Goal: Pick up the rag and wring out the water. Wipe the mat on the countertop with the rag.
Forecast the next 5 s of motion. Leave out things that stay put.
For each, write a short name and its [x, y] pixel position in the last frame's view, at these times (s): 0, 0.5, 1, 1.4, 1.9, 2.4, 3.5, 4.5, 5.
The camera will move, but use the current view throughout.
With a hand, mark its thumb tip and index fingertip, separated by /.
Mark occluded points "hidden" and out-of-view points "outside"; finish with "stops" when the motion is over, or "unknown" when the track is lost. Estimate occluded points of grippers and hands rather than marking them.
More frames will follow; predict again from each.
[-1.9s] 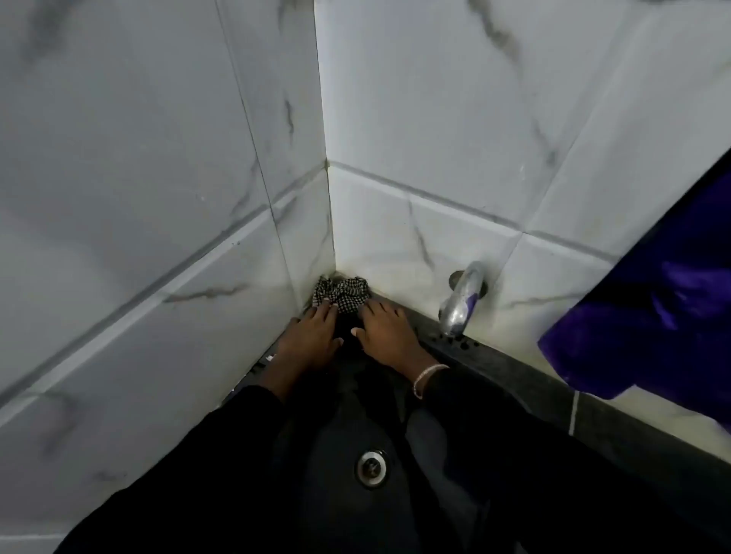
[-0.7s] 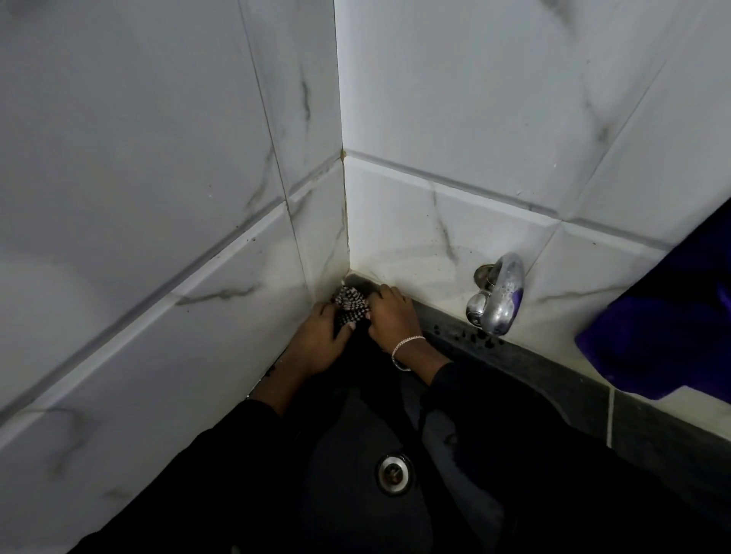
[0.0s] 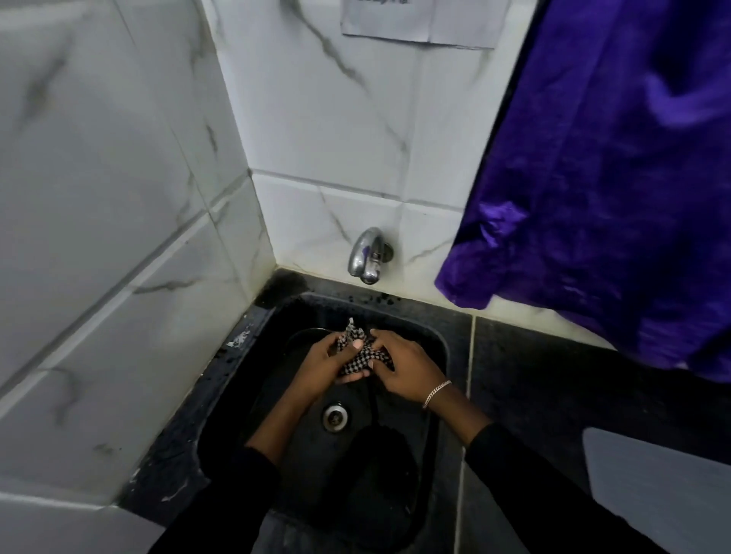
black-and-white checkered rag: [361, 353] [481, 410] [648, 470] outside outside [682, 473] [675, 477] [693, 468] [706, 470]
left hand: [359, 344]/[361, 340] [473, 402]/[483, 386] [610, 459]/[620, 428] [687, 504]/[699, 475] [634, 533]/[618, 480] [619, 549]/[612, 479] [610, 534]/[610, 475] stops
right hand: [374, 362]/[372, 335] [488, 426]/[500, 410] [646, 481]/[627, 426] [723, 525]/[693, 485] [729, 512]/[699, 478] [685, 477]/[655, 452] [695, 482]/[646, 457] [705, 473]/[662, 450] [719, 475]/[677, 454]

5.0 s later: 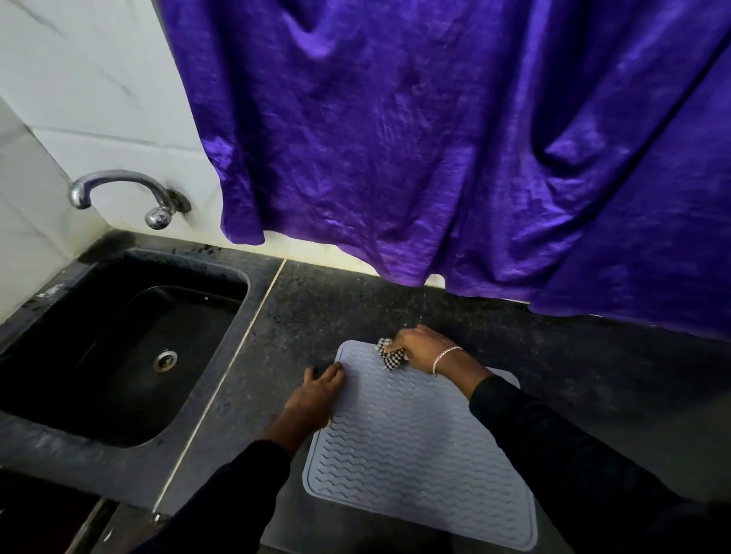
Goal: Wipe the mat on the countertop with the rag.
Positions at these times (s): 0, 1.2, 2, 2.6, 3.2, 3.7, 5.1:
black-and-white checkered rag: [392, 354] [422, 365] [425, 360] [441, 368] [461, 369] [485, 376] [522, 381]
right hand: [408, 358]/[387, 348] [434, 371]/[417, 357] [444, 365]/[418, 355] [463, 377]/[434, 364] [477, 380]/[452, 365] [505, 385]/[478, 371] [543, 394]/[517, 375]

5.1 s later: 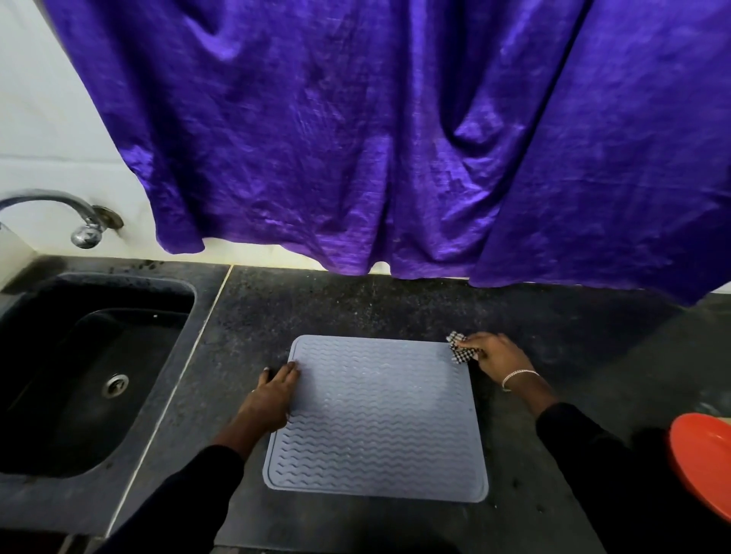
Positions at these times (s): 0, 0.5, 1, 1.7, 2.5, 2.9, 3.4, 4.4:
black-and-white checkered rag: [463, 348] [470, 354] [435, 373] [432, 376] [441, 377] [409, 374] [423, 369] [391, 375]
right hand: [482, 357]/[458, 343] [487, 362]/[468, 348] [450, 379]/[428, 366] [451, 385]/[425, 371] [457, 386]/[433, 370] [425, 382]/[402, 368] [439, 381]/[415, 365] [410, 383]/[384, 370]

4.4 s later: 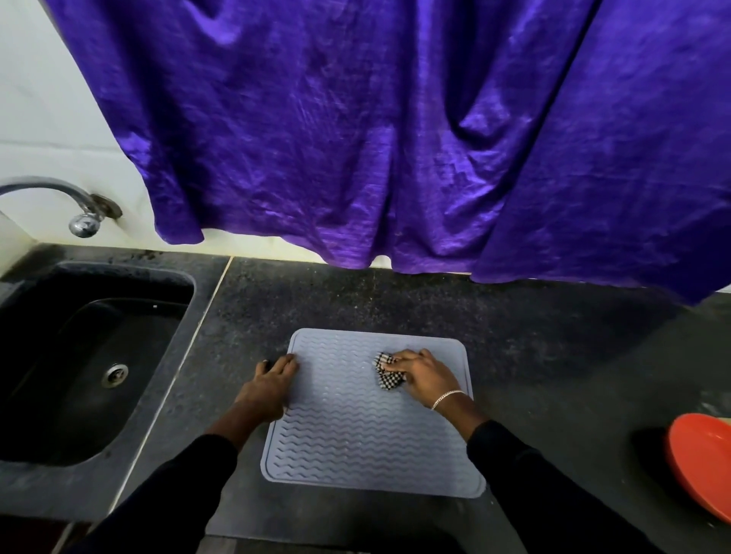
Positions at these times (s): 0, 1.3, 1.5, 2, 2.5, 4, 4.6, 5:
black-and-white checkered rag: [391, 370] [359, 371] [371, 373] [343, 369] [331, 360] [305, 369] [294, 369] [318, 363]
left hand: [278, 404]/[294, 361] [279, 406]/[293, 361] [278, 405]/[287, 356] [280, 408]/[290, 360] [278, 411]/[291, 361] [282, 409]/[286, 360] [281, 407]/[275, 359] [282, 408]/[289, 361]
right hand: [410, 379]/[383, 366] [375, 378]/[352, 366] [386, 381]/[368, 367] [356, 376]/[337, 365] [347, 367]/[325, 356] [326, 376]/[301, 365] [312, 374]/[290, 364] [333, 369]/[314, 359]

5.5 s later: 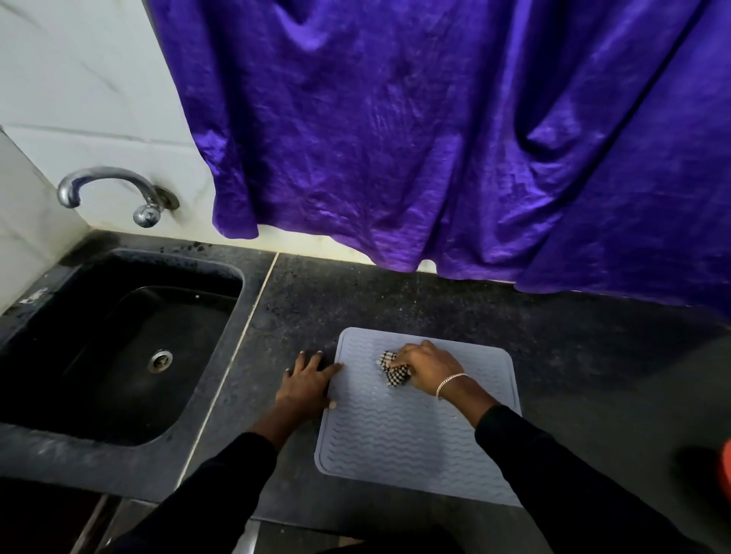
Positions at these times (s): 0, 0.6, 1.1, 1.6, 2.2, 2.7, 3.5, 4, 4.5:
black-and-white checkered rag: [395, 368] [374, 388] [364, 390] [371, 388] [399, 383] [438, 388] [447, 391] [477, 404] [463, 400]
left hand: [332, 404]/[338, 361] [330, 410]/[335, 361] [329, 403]/[339, 365] [344, 397]/[358, 361] [364, 400]/[366, 356] [362, 397]/[369, 358] [380, 394]/[391, 362] [395, 399]/[406, 367] [395, 400]/[406, 367]
right hand: [405, 380]/[387, 365] [392, 398]/[368, 385] [385, 402]/[360, 387] [388, 396]/[366, 384] [414, 394]/[392, 378] [461, 397]/[433, 384] [469, 403]/[441, 386] [502, 413]/[474, 400] [486, 413]/[459, 398]

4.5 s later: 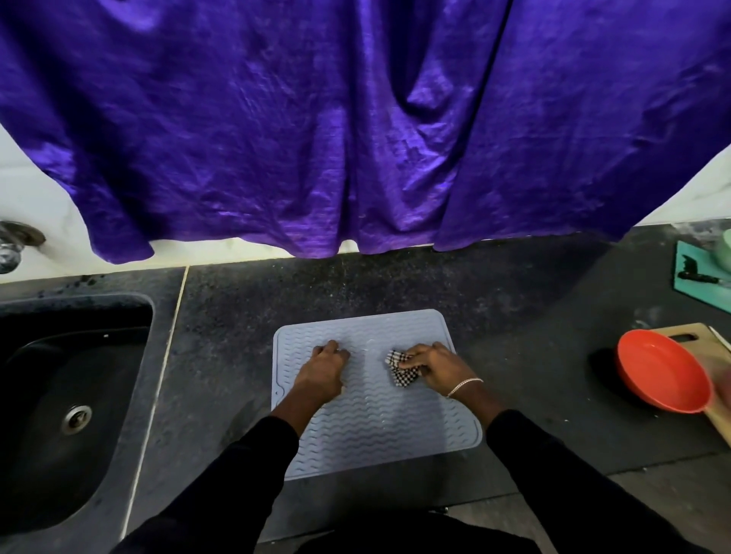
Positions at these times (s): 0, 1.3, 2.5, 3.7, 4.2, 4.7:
black-and-white checkered rag: [403, 368] [423, 363] [409, 377] [414, 373] [393, 385] [353, 393]
left hand: [340, 386]/[346, 351] [342, 389]/[345, 352] [340, 388]/[345, 351] [307, 396]/[309, 361] [295, 406]/[299, 368] [289, 409]/[300, 368]
right hand: [426, 373]/[399, 367] [444, 370]/[419, 359] [429, 382]/[403, 375] [433, 380]/[409, 371] [415, 387]/[387, 381] [371, 397]/[346, 390]

